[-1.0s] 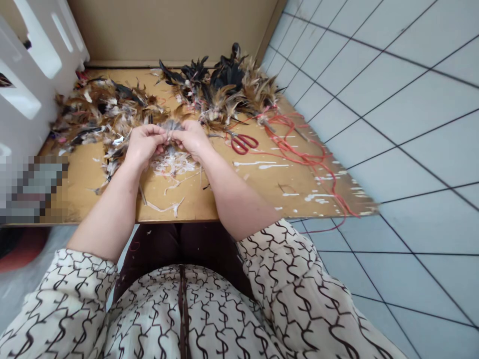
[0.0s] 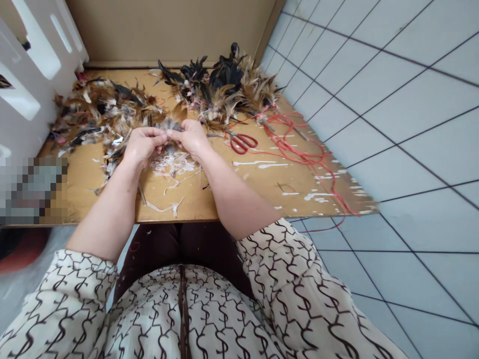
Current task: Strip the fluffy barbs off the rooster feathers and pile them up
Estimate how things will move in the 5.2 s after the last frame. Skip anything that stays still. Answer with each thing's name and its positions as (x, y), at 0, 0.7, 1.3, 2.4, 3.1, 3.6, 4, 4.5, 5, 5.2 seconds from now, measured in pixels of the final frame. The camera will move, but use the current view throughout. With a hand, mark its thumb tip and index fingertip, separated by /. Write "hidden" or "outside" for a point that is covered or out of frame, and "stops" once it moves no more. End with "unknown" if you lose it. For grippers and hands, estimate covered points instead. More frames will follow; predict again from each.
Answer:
small bunch of brown feathers with grey fluff: (171, 125) (169, 123) (163, 120) (165, 121) (164, 122) (161, 118) (161, 117) (162, 118) (164, 120) (166, 122)

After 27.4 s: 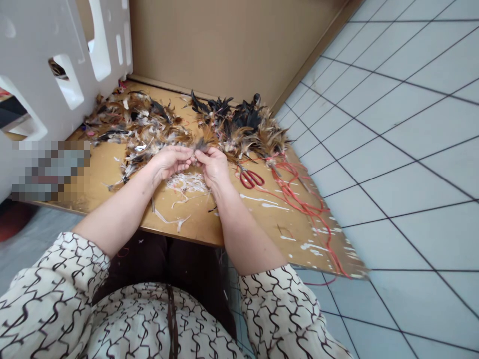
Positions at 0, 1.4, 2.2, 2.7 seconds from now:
small bunch of brown feathers with grey fluff: (201, 144) (199, 143) (202, 144) (217, 141)
left hand: (191, 156)/(193, 153) (192, 157)/(192, 157) (196, 155)/(193, 159) (181, 142)/(179, 151)
right hand: (189, 148)/(197, 151) (187, 148)/(194, 154) (188, 147)/(192, 155) (202, 143)/(207, 150)

